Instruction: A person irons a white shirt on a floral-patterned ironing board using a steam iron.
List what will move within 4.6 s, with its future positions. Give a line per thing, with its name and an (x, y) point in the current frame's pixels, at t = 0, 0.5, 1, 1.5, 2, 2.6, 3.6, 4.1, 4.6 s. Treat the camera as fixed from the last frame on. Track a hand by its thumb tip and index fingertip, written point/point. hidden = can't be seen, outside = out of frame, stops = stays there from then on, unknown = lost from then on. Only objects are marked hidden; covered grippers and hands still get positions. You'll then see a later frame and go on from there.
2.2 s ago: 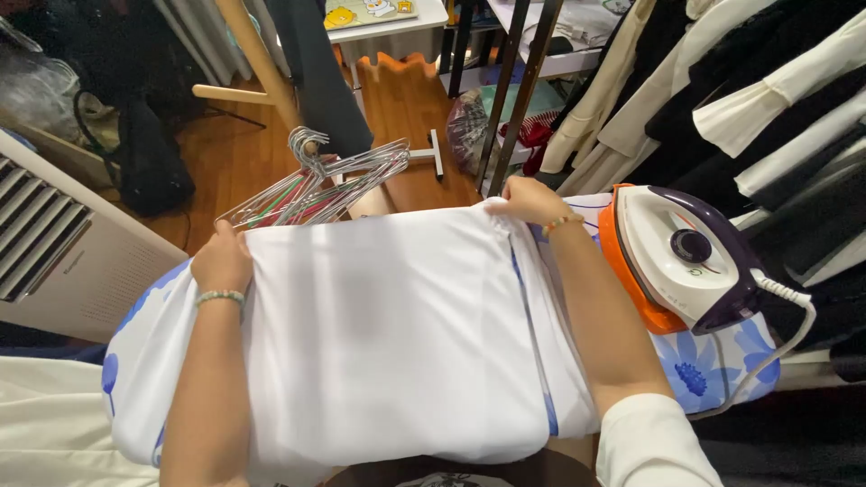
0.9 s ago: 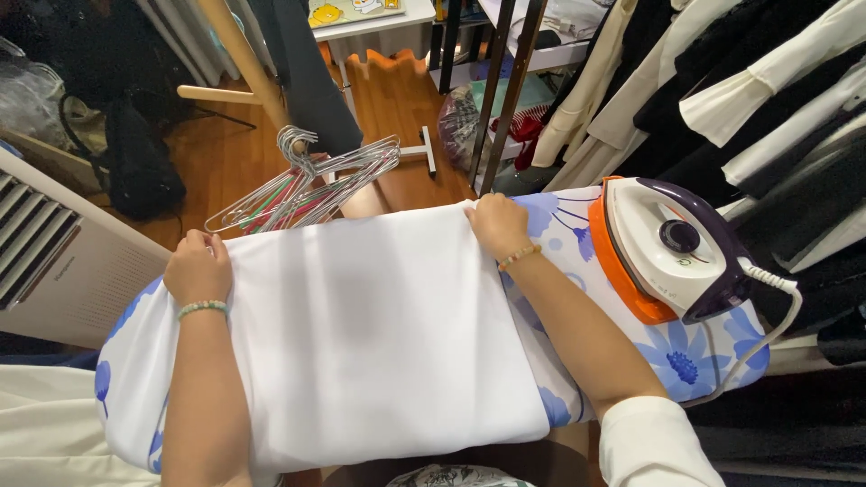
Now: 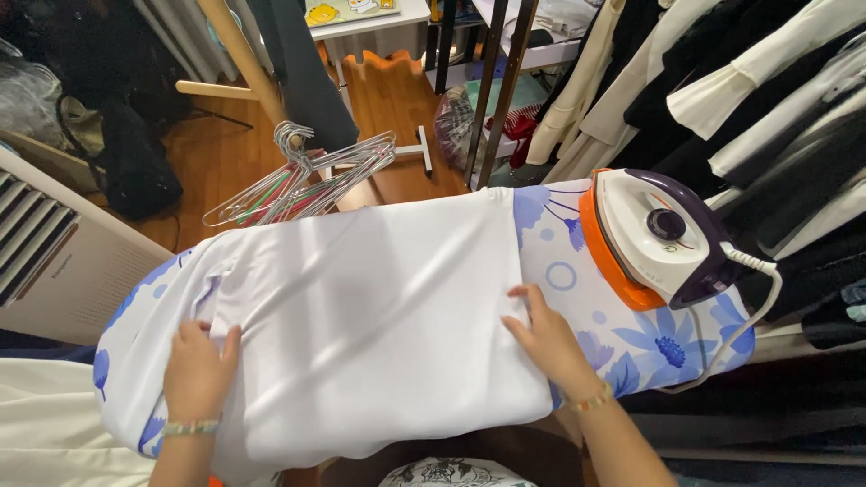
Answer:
white shirt: (386, 327) (420, 330) (422, 329) (417, 329) (419, 328) (415, 328) (417, 341) (423, 322) (421, 325)
left hand: (237, 330)/(206, 332) (293, 391)/(287, 374) (177, 258)/(173, 253) (151, 183)/(134, 210) (246, 284)/(254, 327) (256, 242)/(257, 253) (249, 425)/(251, 423) (220, 442)/(227, 441) (227, 444)/(206, 437)
right hand: (507, 321)/(512, 293) (611, 339)/(609, 332) (611, 345)/(605, 341) (609, 343)/(603, 338) (605, 351)/(599, 346) (586, 343)/(577, 337) (601, 349)/(587, 346) (642, 343)/(637, 336) (615, 350)/(622, 346)

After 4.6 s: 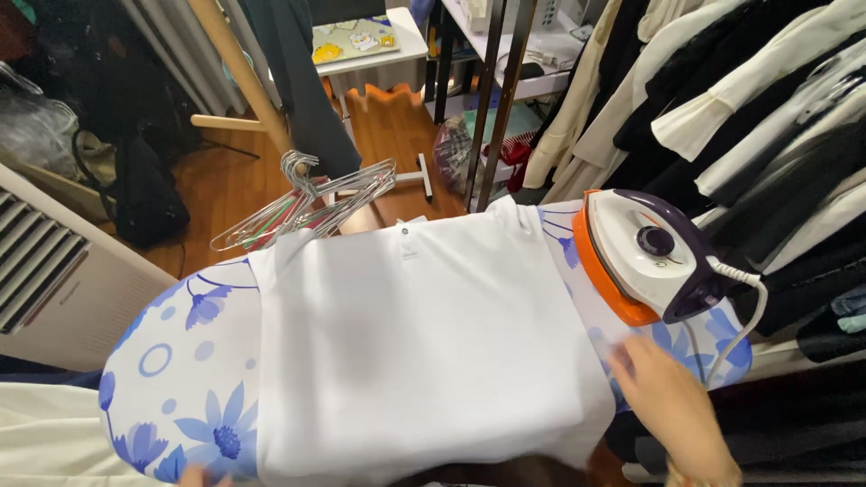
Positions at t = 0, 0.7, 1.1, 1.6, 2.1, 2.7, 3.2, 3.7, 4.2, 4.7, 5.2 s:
white and purple steam iron: (651, 252) (651, 252) (651, 252) (651, 252) (656, 256) (542, 265) (505, 300) (508, 292) (507, 292) (506, 285) (503, 275)
left hand: (229, 462)/(208, 454) (328, 286)/(322, 254) (293, 275)/(274, 251) (237, 391)/(204, 371) (387, 368)/(373, 325) (397, 366)/(382, 324) (394, 365)/(382, 325) (395, 363)/(382, 322) (387, 363)/(361, 319) (386, 363)/(367, 320) (387, 361)/(372, 322)
right hand: (610, 363)/(618, 360) (449, 249)/(443, 225) (483, 232)/(491, 207) (565, 358)/(580, 317) (647, 229)/(681, 220) (536, 244)/(569, 234) (485, 288)/(528, 280) (493, 279)/(536, 276) (496, 276)/(543, 276) (495, 266)/(543, 267) (491, 252)/(538, 254)

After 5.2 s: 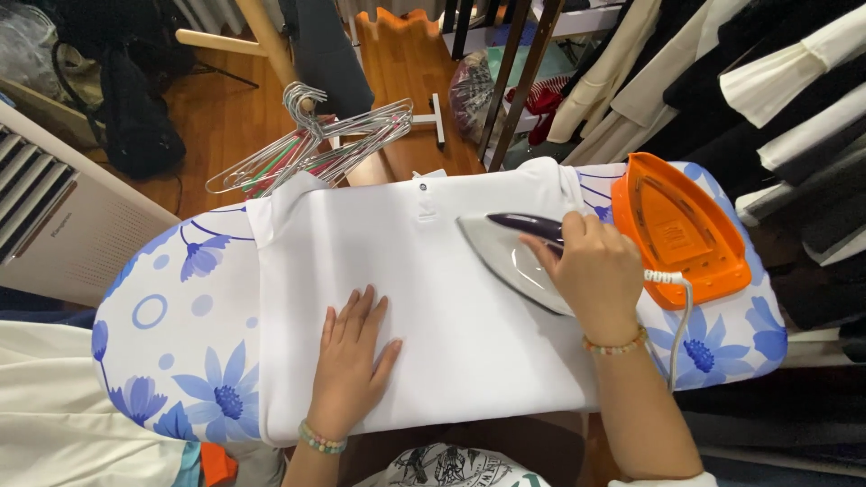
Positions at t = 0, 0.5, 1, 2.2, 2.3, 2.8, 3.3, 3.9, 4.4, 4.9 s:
white and purple steam iron: (536, 261) (523, 257) (520, 244) (530, 252) (527, 266) (521, 288) (511, 280) (497, 278) (488, 299) (495, 333)
left hand: (398, 342)/(383, 299) (396, 343)/(383, 301) (394, 342)/(383, 299) (394, 343)/(381, 300) (394, 343)/(379, 298) (393, 343)/(370, 295) (391, 342)/(368, 296) (382, 340)/(357, 293) (362, 336)/(341, 292) (361, 338)/(340, 292)
right hand: (521, 232)/(575, 238) (514, 226)/(566, 232) (514, 211)/(558, 217) (523, 222)/(571, 230) (524, 232)/(568, 238) (538, 243)/(551, 256) (530, 235)/(546, 252) (508, 237)/(529, 252) (505, 264)/(524, 278) (512, 302)/(528, 311)

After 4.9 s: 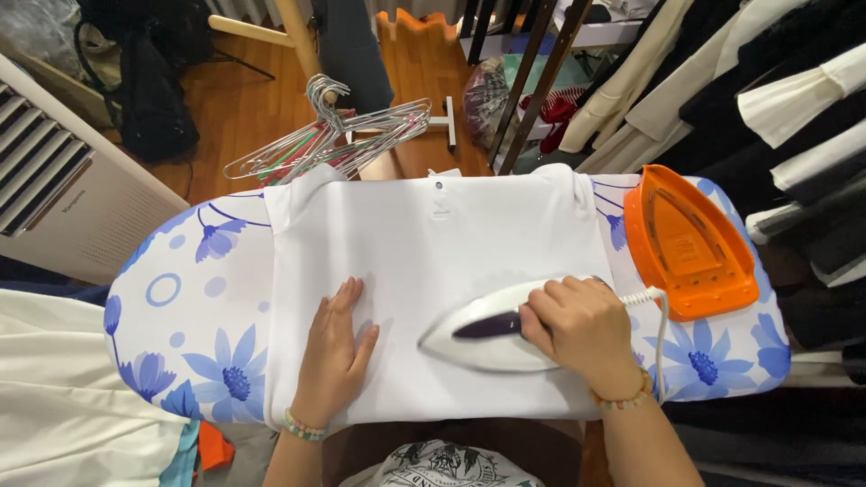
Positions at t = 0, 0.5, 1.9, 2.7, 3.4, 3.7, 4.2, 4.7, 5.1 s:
white and purple steam iron: (507, 329) (518, 354) (568, 340) (593, 325) (602, 351) (605, 345) (609, 346) (606, 339) (607, 324)
left hand: (374, 328)/(355, 281) (380, 330)/(363, 283) (396, 334)/(389, 293) stops
right hand: (526, 299)/(541, 308) (530, 335)/(542, 343) (600, 314)/(604, 328) (634, 297)/(635, 313) (640, 332)/(641, 343) (650, 325)/(653, 339) (653, 323)/(653, 339) (599, 330)/(657, 335) (605, 307)/(657, 319)

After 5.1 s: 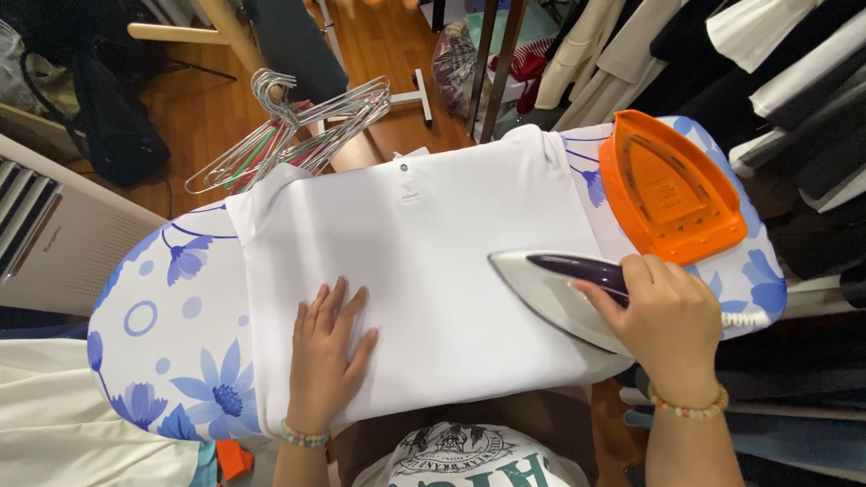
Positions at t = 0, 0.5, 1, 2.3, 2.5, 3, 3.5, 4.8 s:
white and purple steam iron: (582, 295) (571, 286) (569, 276) (545, 231) (545, 227) (546, 222) (540, 215) (506, 228)
right hand: (578, 278)/(631, 283) (565, 267)/(618, 264) (559, 252)/(615, 256) (541, 200)/(592, 205) (542, 194)/(592, 201) (541, 188)/(591, 197) (534, 181)/(583, 193) (507, 198)/(545, 199)

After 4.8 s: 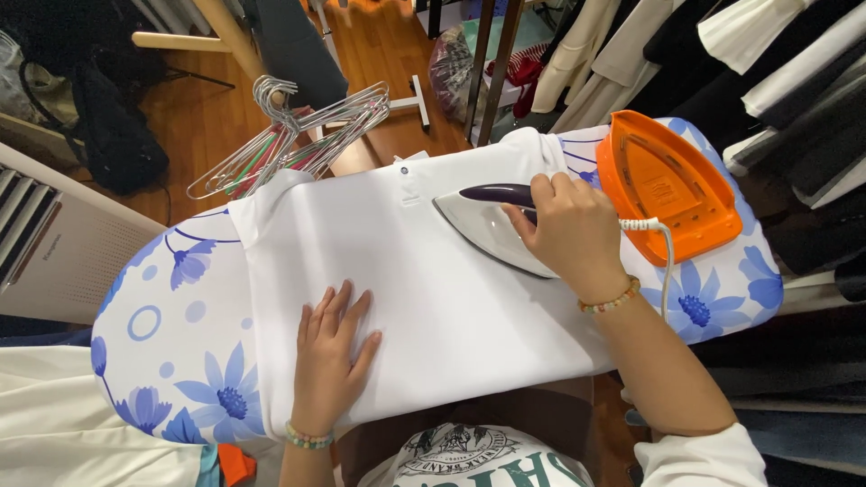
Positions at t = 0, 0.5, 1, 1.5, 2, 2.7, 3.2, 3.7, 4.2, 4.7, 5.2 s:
white and purple steam iron: (507, 227) (515, 221) (502, 235) (496, 285) (534, 248) (478, 266) (421, 232) (391, 228) (355, 248) (343, 254) (346, 248)
left hand: (378, 335)/(368, 296) (379, 335)/(369, 295) (379, 336)/(369, 296) (379, 336)/(368, 297) (379, 336)/(368, 298) (302, 351)/(272, 316) (295, 352)/(265, 320) stops
right hand: (508, 198)/(545, 198) (516, 190)/(555, 190) (501, 212)/(538, 206) (486, 290)/(520, 267) (538, 215)/(572, 219) (469, 256)/(501, 237) (400, 210)/(429, 202) (365, 208)/(393, 195) (335, 236)/(359, 215) (322, 240)/(348, 218) (322, 231)/(351, 213)

